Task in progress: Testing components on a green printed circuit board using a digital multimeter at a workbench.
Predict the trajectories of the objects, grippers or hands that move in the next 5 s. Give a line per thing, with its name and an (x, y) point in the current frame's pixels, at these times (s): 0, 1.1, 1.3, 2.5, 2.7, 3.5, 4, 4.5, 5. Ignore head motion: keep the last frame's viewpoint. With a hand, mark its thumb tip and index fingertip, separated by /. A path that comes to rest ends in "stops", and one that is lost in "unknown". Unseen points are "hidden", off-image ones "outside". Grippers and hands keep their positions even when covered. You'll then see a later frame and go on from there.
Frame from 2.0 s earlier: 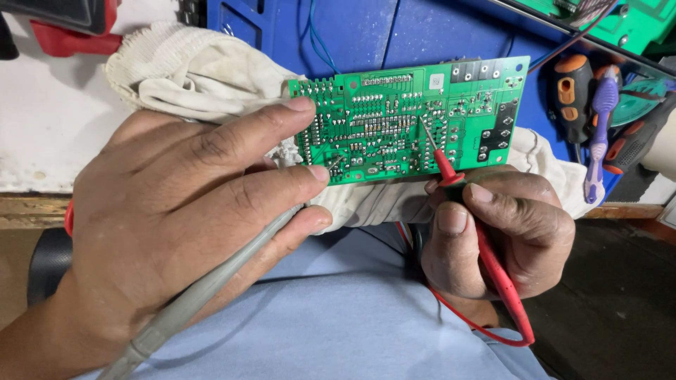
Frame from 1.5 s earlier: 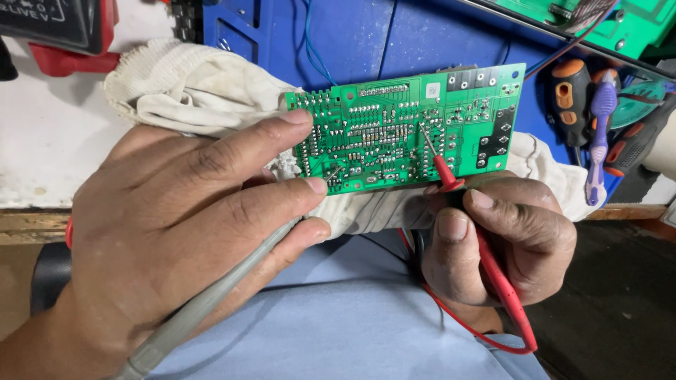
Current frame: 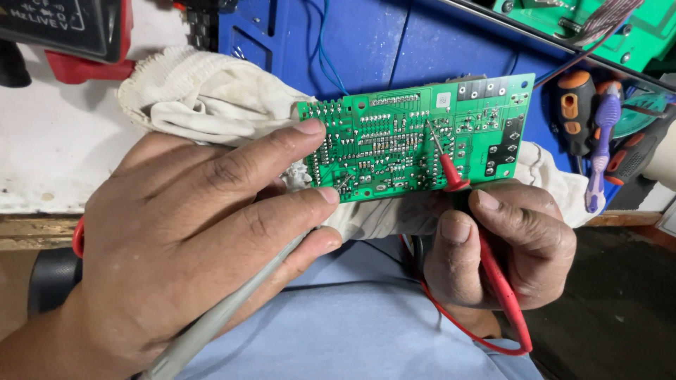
green printed circuit board: (414, 140) (415, 141) (416, 140) (415, 141) (414, 141) (415, 138) (418, 140) (420, 156) (426, 155)
red multimeter probe: (483, 247) (477, 244) (477, 244) (478, 252) (477, 252) (480, 250) (495, 256) (563, 235) (554, 243)
left hand: (340, 213)/(321, 207) (339, 213)/(321, 206) (340, 213)/(323, 204) (340, 212)/(320, 205) (341, 209)/(319, 204) (341, 209)/(321, 202) (345, 212)/(322, 200) (359, 230)/(329, 209) (356, 221)/(332, 203)
right hand: (466, 215)/(490, 203) (459, 218)/(480, 203) (457, 218)/(481, 203) (459, 226)/(474, 211) (455, 223)/(470, 208) (458, 222)/(477, 211) (480, 238)/(502, 217) (548, 216)/(549, 187) (526, 223)/(539, 200)

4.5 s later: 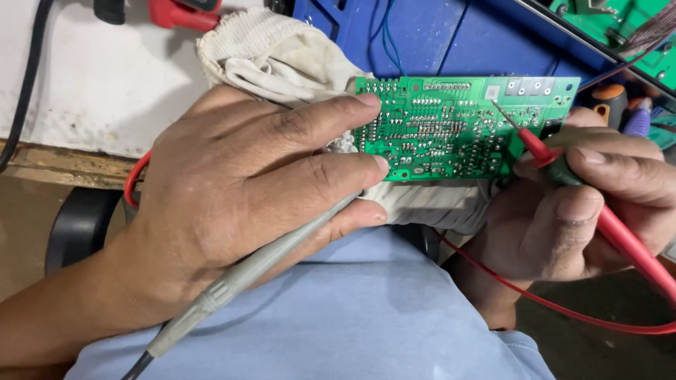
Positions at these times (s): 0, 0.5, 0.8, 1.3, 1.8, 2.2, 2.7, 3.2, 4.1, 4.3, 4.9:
red multimeter probe: (602, 214) (591, 223) (584, 227) (576, 224) (577, 220) (571, 220) (572, 221) (571, 224) (569, 225) (574, 227) (577, 239)
grey multimeter probe: (259, 263) (257, 255) (248, 253) (247, 250) (253, 247) (250, 248) (250, 250) (250, 250) (248, 252) (251, 254) (248, 248)
left hand: (394, 200)/(370, 172) (391, 192)/(372, 167) (383, 193)/(373, 168) (381, 190)/(371, 162) (385, 182)/(372, 162) (387, 178)/(371, 162) (384, 179)/(373, 162) (382, 180)/(373, 163) (385, 173)/(371, 167) (389, 180)/(375, 166) (377, 189)/(371, 167)
right hand: (589, 193)/(589, 168) (564, 201)/(576, 183) (552, 203)/(557, 181) (535, 194)/(534, 176) (536, 190)/(542, 174) (530, 194)/(538, 175) (535, 194)/(544, 174) (537, 200)/(527, 182) (528, 199)/(527, 184) (537, 200)/(534, 185) (536, 211)/(545, 197)

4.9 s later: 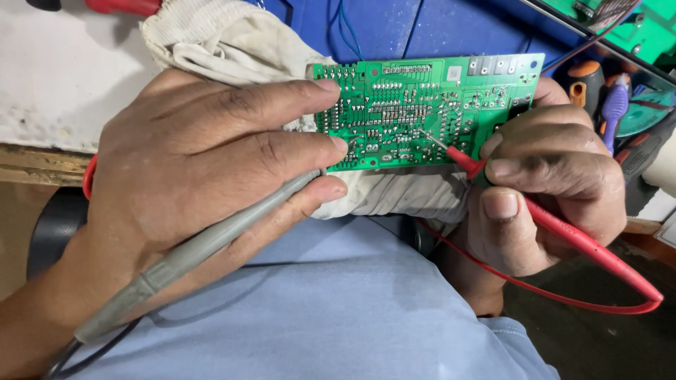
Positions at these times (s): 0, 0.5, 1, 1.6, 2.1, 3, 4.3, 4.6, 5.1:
green printed circuit board: (426, 113) (429, 108) (427, 106) (431, 107) (437, 108) stops
grey multimeter probe: (209, 241) (211, 236) (213, 236) (215, 238) (218, 239) (219, 242) (227, 243) stops
left hand: (342, 177)/(334, 155) (350, 167)/(338, 151) (350, 168)/(337, 151) (350, 168)/(341, 151) (357, 169)/(344, 152) (360, 174)/(343, 154) stops
right hand: (499, 191)/(511, 178) (491, 192)/(494, 174) (493, 186)/(493, 171) (497, 184)/(499, 173) (498, 186)/(499, 176) (496, 187)/(501, 176) (500, 192)/(499, 182) (505, 187)/(506, 178) (493, 200)/(496, 182)

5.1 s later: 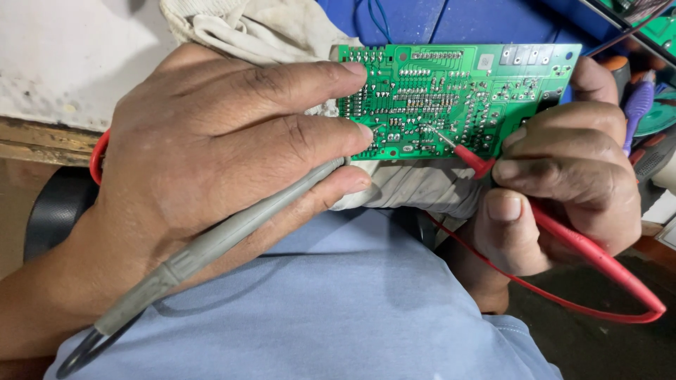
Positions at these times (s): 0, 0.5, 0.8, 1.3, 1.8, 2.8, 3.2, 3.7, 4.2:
red multimeter probe: (548, 222) (519, 225) (522, 223) (519, 223) (522, 224) (520, 224) (522, 225) (522, 226) (527, 231)
right hand: (508, 195)/(510, 177) (473, 203)/(478, 189) (481, 204)/(483, 185) (481, 202)/(479, 186) (480, 203)/(482, 187) (483, 209)/(484, 185) (479, 208)/(484, 187) (480, 207)/(484, 189) (488, 213)/(493, 195)

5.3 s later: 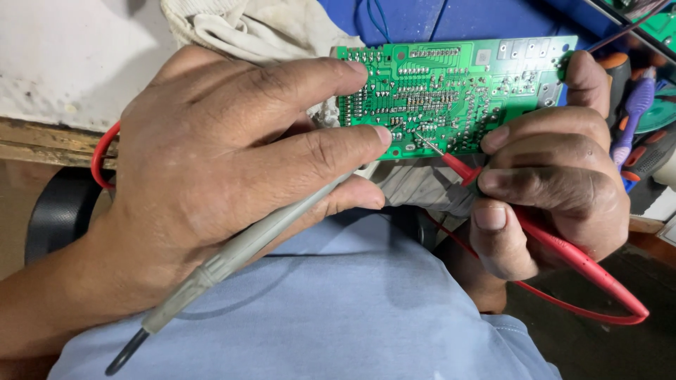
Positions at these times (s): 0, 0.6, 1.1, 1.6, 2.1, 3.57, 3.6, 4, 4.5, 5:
green printed circuit board: (453, 100) (447, 106) (446, 104) (440, 102) (439, 100) (443, 97) stops
red multimeter probe: (532, 228) (533, 222) (531, 219) (530, 211) (534, 211) (539, 210) stops
grey multimeter probe: (257, 237) (258, 241) (257, 240) (258, 245) (255, 244) (258, 246) (258, 246) (256, 245) (253, 247) (247, 249)
left hand: (389, 189)/(366, 141) (384, 177)/(360, 153) (384, 174)/(361, 144) (380, 163)/(353, 144) (378, 155)/(353, 146) (382, 161)/(359, 138) (383, 163)/(361, 136) (388, 160)/(363, 140) (382, 166)/(361, 141) (382, 155)/(355, 145)
right hand: (495, 207)/(499, 188) (505, 194)/(511, 176) (501, 191)/(509, 174) (498, 177)/(511, 160) (504, 173)/(510, 162) (504, 171)/(518, 157) stops

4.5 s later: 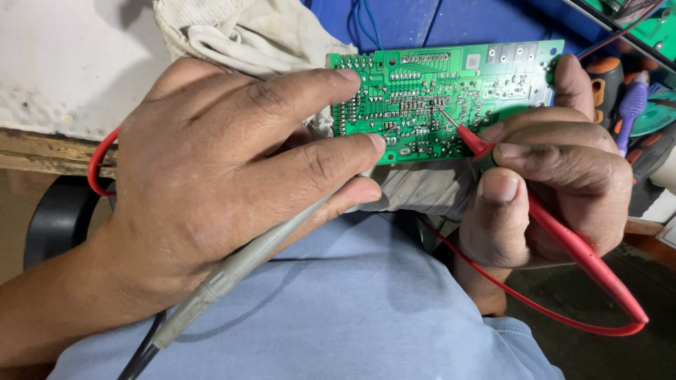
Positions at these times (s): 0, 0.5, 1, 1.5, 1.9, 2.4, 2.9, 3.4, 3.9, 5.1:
green printed circuit board: (444, 103) (446, 104) (449, 104) (452, 104) (453, 108) (454, 107) (446, 106) (445, 111) (447, 119) (456, 85)
red multimeter probe: (541, 213) (541, 213) (543, 214) (545, 216) (546, 220) (547, 220) (540, 222) (545, 228) (655, 174) (591, 152)
grey multimeter probe: (256, 252) (250, 254) (246, 257) (250, 246) (245, 243) (249, 236) (254, 234) (241, 242) (237, 257) (283, 184)
left hand: (382, 171)/(362, 147) (383, 160)/(356, 151) (386, 162)/(359, 152) (387, 163)/(359, 144) (384, 181)/(361, 147) (387, 191)/(364, 143) (379, 198)/(369, 138) (384, 200)/(360, 152) (376, 211)/(368, 176) (345, 181)/(324, 98)
right hand: (508, 176)/(522, 161) (506, 173)/(520, 162) (512, 176)/(528, 163) (513, 180)/(530, 164) (516, 183)/(528, 166) (515, 183)/(532, 165) (509, 183)/(523, 167) (520, 197)/(531, 178) (670, 149)/outside (578, 100)/(606, 71)

